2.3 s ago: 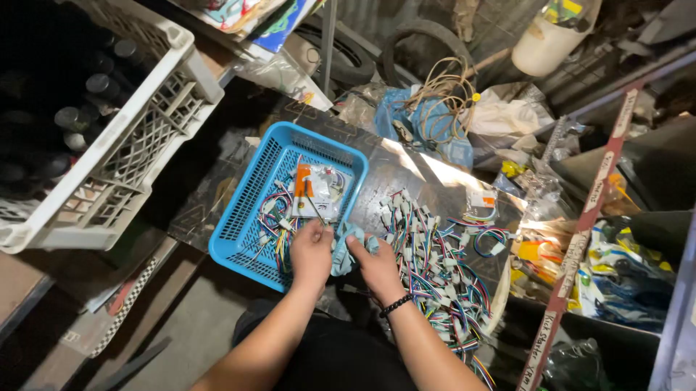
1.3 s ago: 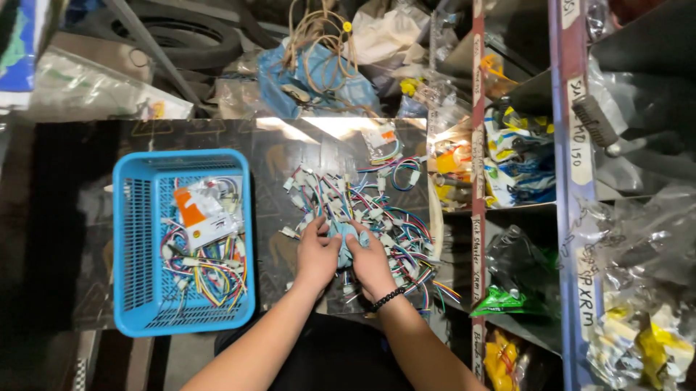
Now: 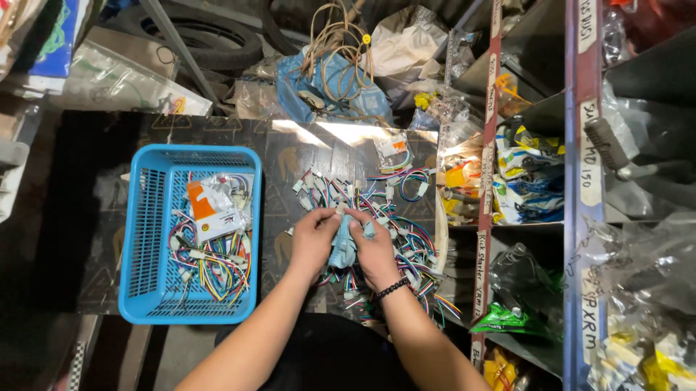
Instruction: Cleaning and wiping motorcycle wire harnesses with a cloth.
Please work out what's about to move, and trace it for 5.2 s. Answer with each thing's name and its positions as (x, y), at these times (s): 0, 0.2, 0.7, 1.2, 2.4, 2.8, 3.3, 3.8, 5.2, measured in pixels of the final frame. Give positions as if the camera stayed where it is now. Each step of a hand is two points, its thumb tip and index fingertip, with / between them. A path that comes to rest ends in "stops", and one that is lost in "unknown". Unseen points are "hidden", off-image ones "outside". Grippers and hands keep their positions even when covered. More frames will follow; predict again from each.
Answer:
light blue cloth: (344, 243) (341, 241) (350, 218) (337, 232) (343, 231) (352, 219) (341, 225) (335, 225) (337, 215)
multicolored wire harness with white connectors: (338, 214) (335, 212) (334, 220) (328, 226) (334, 233) (330, 235) (330, 240) (325, 248) (330, 258)
left hand: (340, 219)/(337, 213) (332, 217)/(330, 211) (331, 219)/(332, 218) (328, 225)/(331, 224) (337, 236)/(337, 232) (324, 221)/(332, 229) (325, 226)/(334, 235) (318, 225)/(332, 235) (331, 243)/(333, 242)
right hand: (352, 221)/(346, 208) (355, 219)/(352, 204) (402, 200)/(358, 195) (339, 218)/(336, 209) (348, 205)/(350, 222) (376, 197)/(362, 206) (353, 201)/(342, 211) (333, 220)/(326, 225) (353, 208)/(350, 216)

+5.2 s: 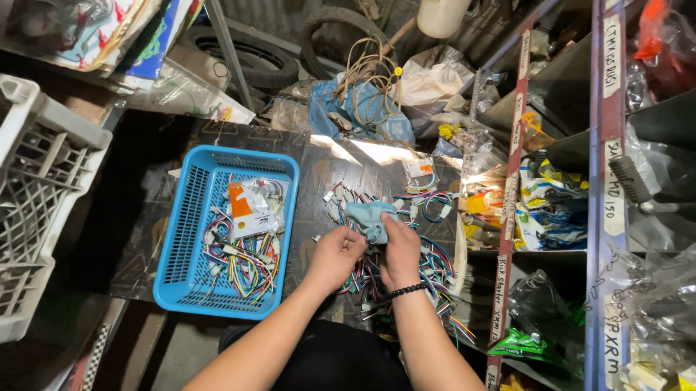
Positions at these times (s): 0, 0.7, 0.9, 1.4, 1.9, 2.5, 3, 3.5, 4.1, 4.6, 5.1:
light blue cloth: (371, 218) (364, 226) (363, 227) (362, 227) (360, 230) (368, 233) (366, 241) (361, 243) (373, 239) (366, 243) (374, 235)
multicolored wire harness with white connectors: (360, 258) (353, 262) (351, 264) (350, 264) (349, 265) (349, 268) (348, 271) (345, 274) (352, 271) (347, 273) (352, 267)
right hand: (387, 213)/(383, 220) (379, 222)/(375, 225) (375, 223)/(373, 225) (370, 222)/(366, 224) (366, 223)/(363, 227) (380, 219)/(377, 218) (373, 226)/(374, 227) (370, 232)/(368, 232) (385, 222)/(383, 221) (376, 228)/(373, 229) (390, 221)/(386, 223)

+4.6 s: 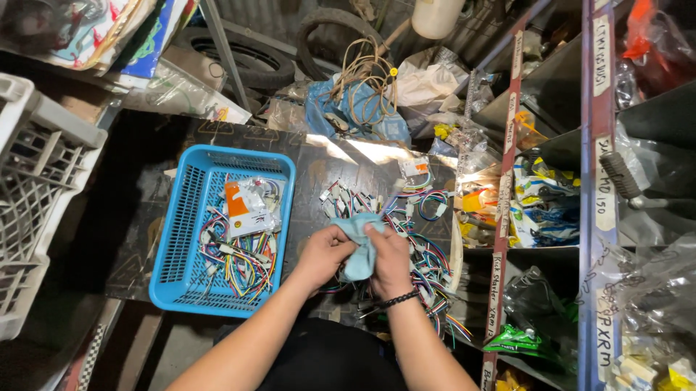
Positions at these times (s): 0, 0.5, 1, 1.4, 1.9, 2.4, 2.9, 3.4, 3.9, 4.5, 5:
light blue cloth: (360, 241) (368, 233) (354, 237) (329, 235) (267, 250) (285, 249) (365, 262) (374, 257) (373, 254) (359, 248) (366, 234)
multicolored wire harness with white connectors: (341, 272) (347, 265) (338, 271) (318, 265) (249, 240) hidden hidden hidden hidden hidden hidden
multicolored wire harness with white connectors: hidden hidden hidden hidden hidden hidden hidden (371, 228) (371, 226) (351, 223) (336, 246)
left hand: (353, 248)/(354, 246) (358, 242)/(359, 245) (354, 229)/(354, 240) (320, 237)/(325, 236) (258, 235)/(260, 228) (276, 230)/(266, 223) (366, 240)/(357, 230) (378, 237)/(376, 235) (373, 237)/(375, 226) (348, 231)/(355, 218) (334, 228)/(332, 221)
right hand: (369, 226)/(367, 227) (384, 219)/(380, 221) (370, 221)/(363, 224) (337, 225)/(342, 217) (258, 225)/(256, 226) (281, 223)/(280, 221) (373, 238)/(371, 235) (380, 232)/(382, 225) (381, 233)/(377, 226) (365, 223)/(361, 216) (394, 209)/(384, 208)

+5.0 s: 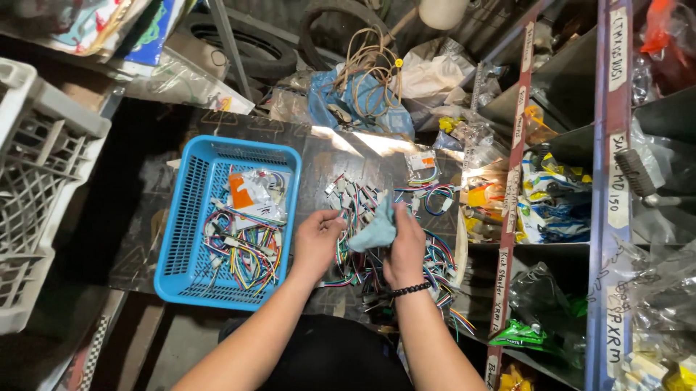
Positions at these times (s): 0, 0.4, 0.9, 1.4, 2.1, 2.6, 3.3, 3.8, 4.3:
light blue cloth: (375, 229) (360, 237) (365, 239) (366, 240) (366, 237) (357, 243) (355, 247) (359, 241) (361, 247)
multicolored wire harness with white connectors: (344, 241) (353, 232) (359, 233) (361, 231) (361, 230) (352, 231) (349, 236) (349, 229) (356, 230)
left hand: (342, 223)/(340, 215) (352, 229)/(353, 221) (358, 235)/(360, 226) (360, 229)/(361, 223) (361, 228)/(365, 232) (351, 224)/(355, 226) (350, 227)/(350, 241) (346, 221)/(347, 235) (357, 227)/(357, 248)
right hand: (404, 205)/(393, 204) (367, 216)/(366, 210) (375, 210)/(376, 219) (392, 204)/(379, 220) (390, 204)/(377, 217) (364, 216)/(360, 221) (360, 217)/(359, 219) (379, 209)/(367, 217) (375, 211)/(369, 225)

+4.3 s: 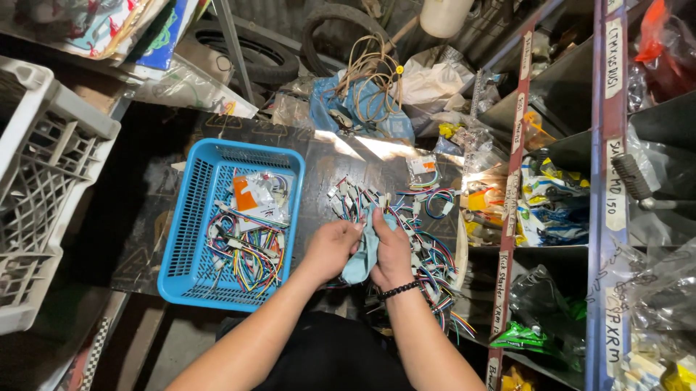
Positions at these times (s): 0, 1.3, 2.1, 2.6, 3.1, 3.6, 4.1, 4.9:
light blue cloth: (363, 247) (366, 239) (363, 237) (362, 239) (367, 237) (373, 233) (367, 223) (355, 229)
left hand: (359, 228)/(358, 248) (355, 226)/(355, 230) (354, 230)/(356, 232) (357, 229)/(356, 231) (358, 231)/(358, 230) (361, 228)/(358, 224) (358, 226)/(354, 222) (353, 221)/(352, 218)
right hand: (377, 211)/(371, 225) (388, 206)/(375, 216) (368, 216)/(367, 222) (368, 214)/(360, 222) (368, 215)/(366, 219) (398, 213)/(384, 216) (372, 212)/(365, 215) (363, 214)/(357, 207)

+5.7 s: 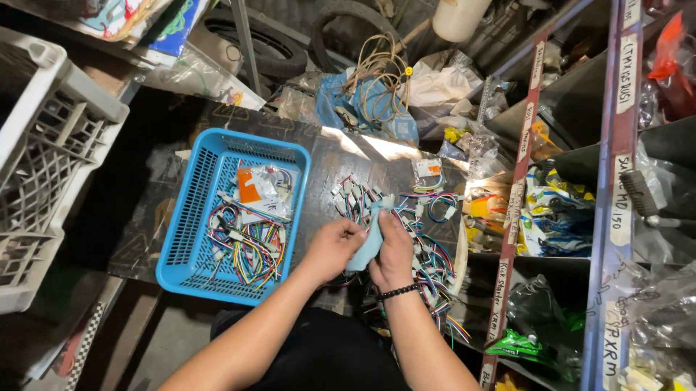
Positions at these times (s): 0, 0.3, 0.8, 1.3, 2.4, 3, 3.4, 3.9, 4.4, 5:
light blue cloth: (370, 235) (359, 232) (323, 261) (284, 258) (364, 271) (365, 253) (367, 252) (360, 253) (375, 234) (379, 232)
multicolored wire harness with white connectors: (363, 231) (355, 231) (320, 225) (267, 221) hidden hidden hidden hidden hidden hidden
multicolored wire harness with white connectors: hidden hidden hidden hidden hidden (365, 216) (365, 215) (363, 215) (359, 249) (357, 258)
left hand: (363, 236)/(363, 235) (357, 237)/(358, 233) (322, 228)/(324, 226) (277, 228)/(266, 217) (374, 246)/(368, 232) (368, 232)/(361, 216) (369, 233)/(364, 216) (362, 217)/(356, 209) (360, 224)/(361, 227) (369, 240)/(372, 244)
right hand: (385, 215)/(381, 219) (369, 219)/(366, 224) (325, 216)/(321, 216) (278, 213)/(271, 215) (382, 236)/(373, 239) (369, 218)/(370, 212) (371, 218)/(369, 211) (368, 221)/(365, 211) (394, 216)/(389, 207) (391, 216)/(384, 209)

